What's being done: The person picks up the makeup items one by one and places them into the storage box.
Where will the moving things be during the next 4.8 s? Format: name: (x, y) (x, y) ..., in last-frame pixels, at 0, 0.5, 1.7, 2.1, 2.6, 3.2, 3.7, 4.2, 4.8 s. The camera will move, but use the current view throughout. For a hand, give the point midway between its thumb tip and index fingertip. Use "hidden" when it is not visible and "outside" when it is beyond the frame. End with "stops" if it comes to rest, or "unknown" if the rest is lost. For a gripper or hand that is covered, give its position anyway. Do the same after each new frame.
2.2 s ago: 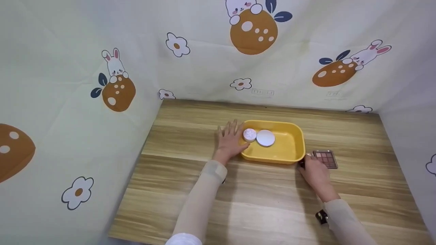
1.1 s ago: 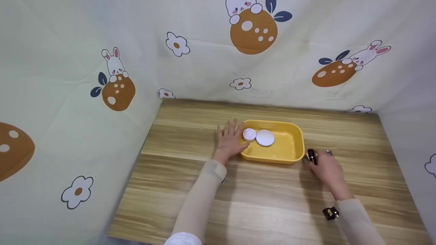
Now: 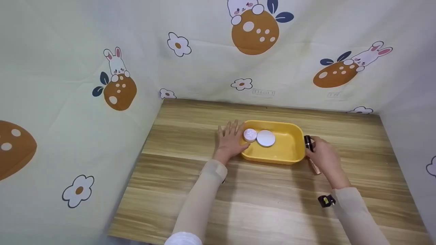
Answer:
black lipstick tube: (309, 144) (303, 142) (286, 142) (280, 145) (272, 146) (261, 146) (257, 146) (252, 147) (250, 150)
right hand: (306, 145) (301, 144) (284, 144) (279, 147) (271, 149) (259, 149) (254, 150) (249, 151) (249, 153)

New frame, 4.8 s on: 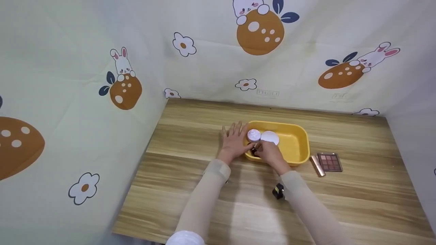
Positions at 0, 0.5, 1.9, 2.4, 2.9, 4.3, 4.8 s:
right hand: (253, 153) (254, 151) (283, 142) (292, 139) (301, 138) (320, 152) (324, 156)

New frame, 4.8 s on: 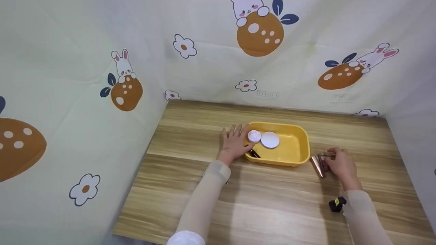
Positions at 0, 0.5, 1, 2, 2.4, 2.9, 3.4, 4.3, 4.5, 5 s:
right hand: (324, 156) (326, 159) (325, 160) (329, 163) (329, 164) (330, 161) (331, 161) (338, 162) (339, 162) (343, 161)

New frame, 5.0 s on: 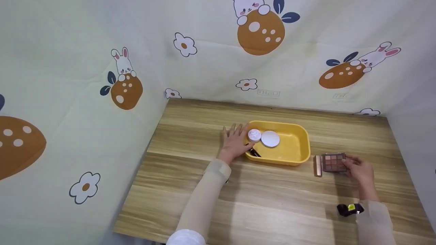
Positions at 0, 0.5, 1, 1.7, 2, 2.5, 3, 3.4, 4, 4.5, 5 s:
eyeshadow palette: (334, 162) (337, 159) (337, 156) (333, 152) (331, 149) (329, 147) (326, 146) (322, 143) (315, 141) (307, 140) (300, 139)
right hand: (343, 160) (344, 157) (344, 154) (339, 150) (338, 149) (335, 147) (334, 146) (330, 143) (323, 140) (315, 138) (307, 136)

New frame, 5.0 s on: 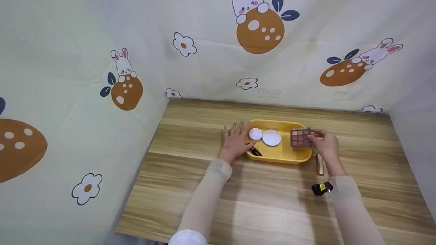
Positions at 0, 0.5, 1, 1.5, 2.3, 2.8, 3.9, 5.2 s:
eyeshadow palette: (301, 137) (297, 139) (295, 139) (292, 141) (291, 141) (290, 141) (289, 138) (288, 142)
right hand: (308, 135) (300, 134) (298, 135) (296, 136) (292, 139) (292, 142) (290, 138) (290, 132)

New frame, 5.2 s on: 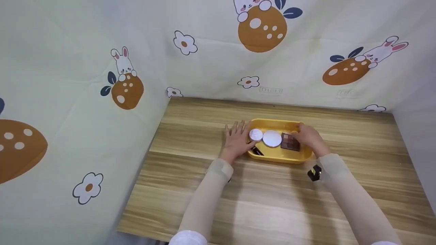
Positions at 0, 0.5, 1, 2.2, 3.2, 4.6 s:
right hand: (291, 132) (293, 133) (296, 133) (305, 133) (314, 139) (320, 153)

